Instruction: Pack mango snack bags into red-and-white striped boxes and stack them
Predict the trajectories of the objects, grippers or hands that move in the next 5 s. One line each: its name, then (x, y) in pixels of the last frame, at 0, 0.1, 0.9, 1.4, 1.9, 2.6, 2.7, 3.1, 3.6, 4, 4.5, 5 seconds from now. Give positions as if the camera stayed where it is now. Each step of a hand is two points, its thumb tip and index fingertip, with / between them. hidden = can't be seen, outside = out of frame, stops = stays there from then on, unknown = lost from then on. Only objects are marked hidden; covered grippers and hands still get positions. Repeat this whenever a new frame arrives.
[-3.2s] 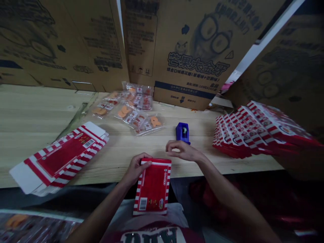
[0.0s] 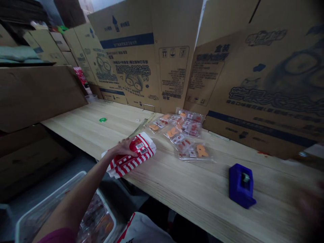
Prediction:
red-and-white striped box: (131, 153) (131, 150) (189, 191) (185, 203) (184, 206) (182, 212) (183, 214) (184, 212) (187, 211) (187, 215) (191, 216) (180, 190)
left hand: (137, 155)/(136, 136) (138, 151)/(135, 131) (179, 176)/(177, 177) (175, 178)/(175, 166) (176, 174)/(177, 173) (179, 178)/(175, 185) (179, 179)/(177, 185) (179, 180)/(178, 183) (181, 177)/(178, 180) (179, 182)/(178, 185) (182, 185)/(181, 181) (177, 165)/(176, 160)

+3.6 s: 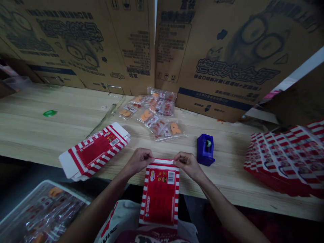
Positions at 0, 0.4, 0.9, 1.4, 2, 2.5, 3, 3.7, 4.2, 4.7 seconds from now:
red-and-white striped box: (160, 193) (161, 196) (162, 195) (149, 176) (137, 187) (134, 191) (139, 191) (146, 174) (146, 169) (134, 167)
clear mango snack bag: (152, 122) (152, 122) (152, 122) (152, 122) (152, 122) (152, 122) (152, 122) (151, 122) (151, 123) (182, 160)
left hand: (155, 159)/(153, 163) (155, 164)/(154, 168) (158, 166)/(157, 163) (150, 149)/(150, 144) (154, 160)/(153, 160) (154, 164)/(153, 163) (151, 160)/(152, 158) (146, 193)/(156, 163) (149, 177)/(158, 163) (138, 181)/(141, 155)
right hand: (171, 161)/(175, 163) (173, 169)/(174, 169) (211, 153)/(211, 156) (211, 162)/(207, 163) (178, 166)/(179, 170) (155, 171)/(158, 166) (159, 163)/(159, 166) (150, 124)/(149, 124) (149, 108)/(150, 109) (184, 140)/(179, 131)

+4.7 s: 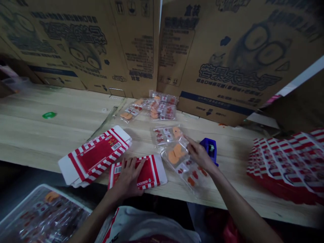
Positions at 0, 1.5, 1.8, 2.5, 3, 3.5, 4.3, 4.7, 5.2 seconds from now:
red-and-white striped box: (137, 173) (143, 176) (144, 175) (164, 194) (163, 204) stops
clear mango snack bag: (185, 165) (175, 173) hidden hidden hidden hidden hidden hidden hidden
left hand: (140, 188)/(144, 159) (148, 195)/(154, 164) (151, 190)/(153, 161) (155, 178)/(151, 159) (159, 181)/(158, 179) (156, 174)/(154, 165) (158, 173)/(156, 177) (161, 175)/(160, 178) (158, 174)/(160, 176)
right hand: (188, 145)/(183, 136) (184, 171)/(183, 165) (170, 178)/(170, 171) (178, 177)/(179, 163) (178, 180)/(174, 183) (175, 177)/(176, 177) (174, 174)/(177, 177) (175, 177)/(179, 178) (171, 176)/(172, 177)

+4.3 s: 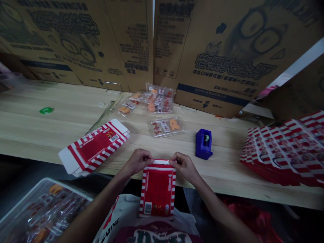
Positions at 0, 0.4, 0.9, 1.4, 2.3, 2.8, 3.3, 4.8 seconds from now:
red-and-white striped box: (158, 189) (159, 189) (158, 189) (157, 189) (159, 189) (163, 193) (161, 194) outside
left hand: (154, 161)/(153, 165) (157, 163)/(156, 166) (154, 162)/(157, 164) (155, 162)/(157, 163) (159, 163)/(158, 166) (165, 165)/(164, 168) (161, 167)/(162, 169) unknown
right hand: (169, 161)/(172, 165) (170, 164)/(174, 165) (167, 164)/(168, 165) (206, 151)/(206, 150) (209, 160)/(207, 164) (167, 168)/(169, 168) (161, 168)/(166, 166) outside

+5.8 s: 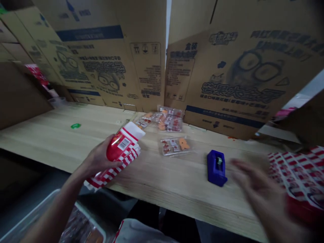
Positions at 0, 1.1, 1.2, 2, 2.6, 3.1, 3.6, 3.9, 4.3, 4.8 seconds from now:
red-and-white striped box: (115, 154) (165, 200) (166, 200) (167, 208) (168, 214) (169, 212) (167, 216) (170, 215) (158, 192) (146, 201)
left hand: (122, 161)/(116, 135) (159, 174)/(156, 162) (159, 175)/(157, 163) (162, 172)/(162, 172) (163, 176)/(165, 177) (165, 174)/(162, 177) (162, 179)/(161, 182) (166, 181)/(166, 177) (156, 163)/(155, 159) (165, 173)/(163, 174)

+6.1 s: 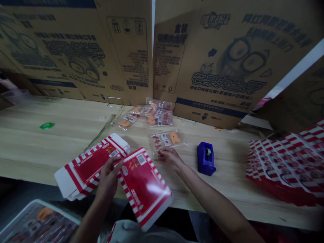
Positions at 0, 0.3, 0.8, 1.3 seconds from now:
red-and-white striped box: (144, 188) (145, 171) (147, 178) (138, 182)
clear mango snack bag: (168, 140) (166, 140) (177, 137) (182, 174)
left hand: (125, 163)/(125, 162) (132, 186)/(127, 176) (151, 197)/(151, 161) (140, 199)/(141, 167)
right hand: (159, 153)/(160, 154) (175, 145)/(178, 150) (189, 134)/(190, 138) (182, 153)/(177, 147)

